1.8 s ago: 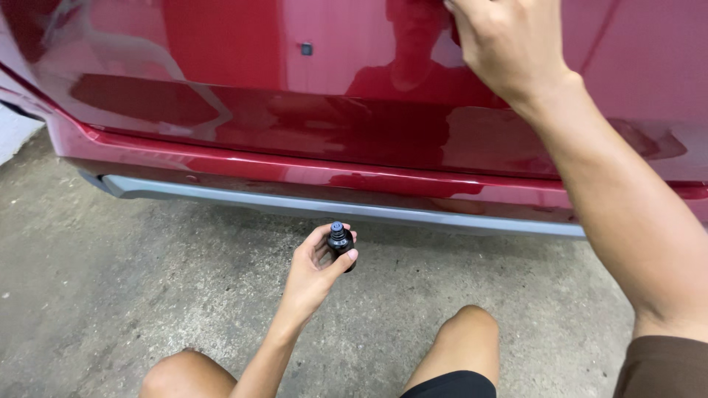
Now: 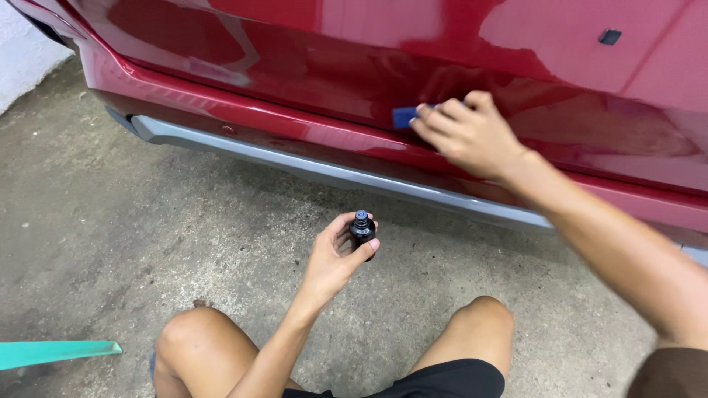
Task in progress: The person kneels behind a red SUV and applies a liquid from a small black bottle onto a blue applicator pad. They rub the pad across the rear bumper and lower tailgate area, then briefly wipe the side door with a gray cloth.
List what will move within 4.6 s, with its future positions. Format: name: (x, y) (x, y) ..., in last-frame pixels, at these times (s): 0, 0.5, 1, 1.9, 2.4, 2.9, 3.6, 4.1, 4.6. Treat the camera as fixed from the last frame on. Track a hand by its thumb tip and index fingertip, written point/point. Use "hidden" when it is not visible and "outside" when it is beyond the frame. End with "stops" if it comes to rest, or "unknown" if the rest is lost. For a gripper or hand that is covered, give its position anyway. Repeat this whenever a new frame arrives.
small black bottle: (363, 232) (375, 230) (384, 228) (400, 226) (409, 228) (407, 229) (420, 235) (408, 235) (432, 238)
blue applicator pad: (414, 116) (455, 126) (506, 62) (706, 72) outside outside outside (505, 120) outside
left hand: (375, 244)/(370, 217) (387, 243)/(381, 216) (398, 240)/(391, 214) (415, 239)/(408, 213) (422, 240)/(415, 214) (421, 243)/(415, 217) (432, 250)/(426, 224) (420, 249)/(414, 223) (443, 252)/(440, 226)
right hand: (434, 128)/(418, 118) (474, 125)/(462, 117) (540, 82)/(527, 79) unknown

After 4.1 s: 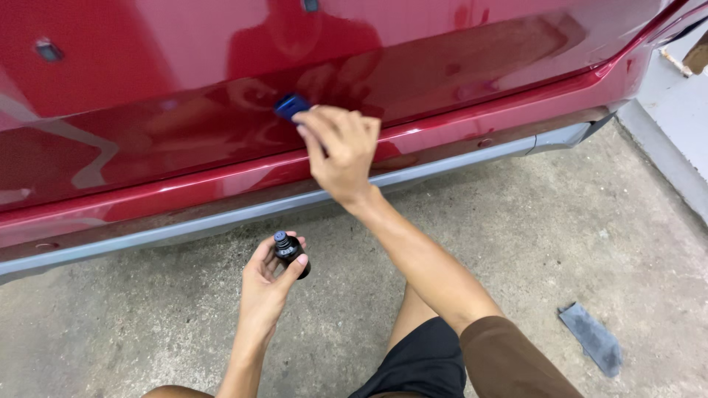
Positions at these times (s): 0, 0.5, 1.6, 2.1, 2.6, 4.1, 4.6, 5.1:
small black bottle: (289, 251) (311, 242) (248, 264) (238, 262) (231, 265) (381, 368) (406, 370) (434, 371)
blue applicator pad: (298, 112) (618, 50) (246, 128) (84, 46) hidden (448, 89) (405, 91) outside
left hand: (304, 260)/(292, 235) (326, 251)/(316, 226) (264, 269)/(252, 247) (254, 268)/(242, 246) (247, 270)/(235, 249) (403, 389)/(421, 355) unknown
right hand: (308, 126)/(309, 117) (600, 57)/(624, 41) (257, 115)/(242, 111) (159, 81)/(136, 75) (186, 71)/(166, 68) (434, 96)/(448, 87) (407, 97)/(416, 90) outside

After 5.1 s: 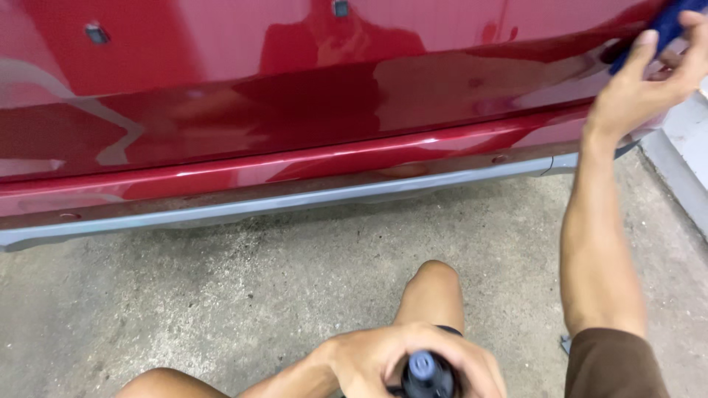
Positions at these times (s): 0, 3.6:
small black bottle: (426, 378) (501, 176)
left hand: outside (517, 194)/(521, 155)

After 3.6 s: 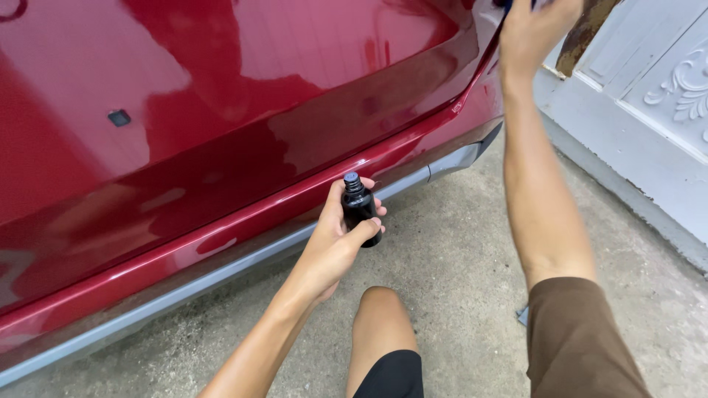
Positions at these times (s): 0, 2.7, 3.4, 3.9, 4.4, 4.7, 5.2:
small black bottle: (360, 211) (257, 261) (247, 277) (199, 311) (203, 316) (221, 304) (215, 316)
blue applicator pad: hidden hidden (351, 58) (200, 129) (38, 205) (341, 82) (138, 187)
left hand: (377, 223)/(371, 186) (273, 268)/(264, 238) (263, 284)/(254, 253) (215, 315)/(205, 287) (220, 320)/(210, 291) (237, 310)/(227, 280) (231, 321)/(221, 291)

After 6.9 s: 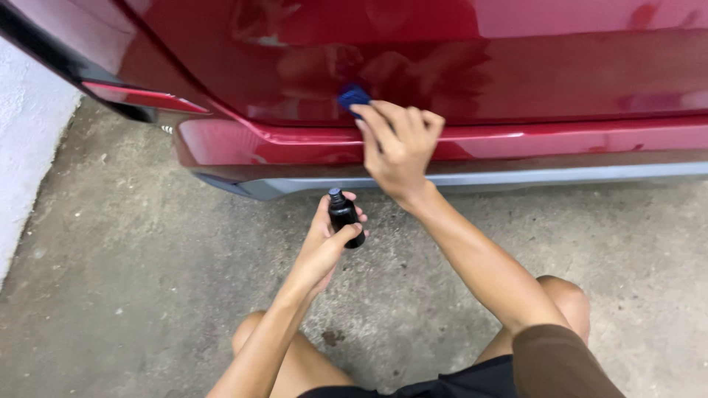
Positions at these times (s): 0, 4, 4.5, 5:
small black bottle: (344, 219) (281, 224) (284, 227) (290, 229)
blue applicator pad: (356, 103) hidden hidden (645, 42)
left hand: (360, 229)/(353, 199) (294, 236)/(293, 205) (297, 240)/(298, 208) (302, 242)/(302, 211)

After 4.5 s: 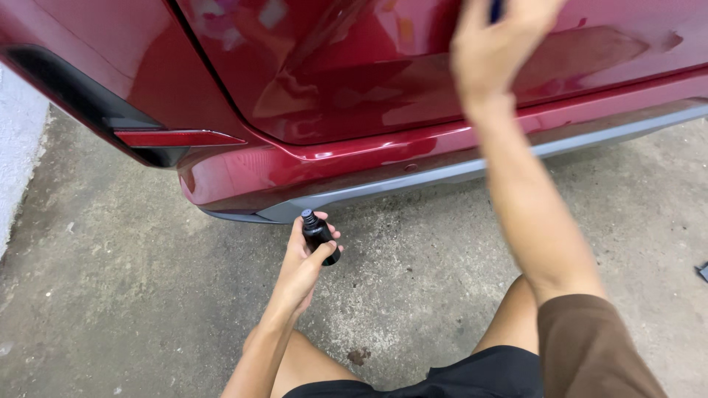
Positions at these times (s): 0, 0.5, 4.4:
small black bottle: (317, 238) (323, 239) (303, 249)
blue applicator pad: hidden (593, 28) (218, 27)
left hand: (334, 247)/(326, 218) (337, 248)/(329, 220) (318, 256)/(307, 227)

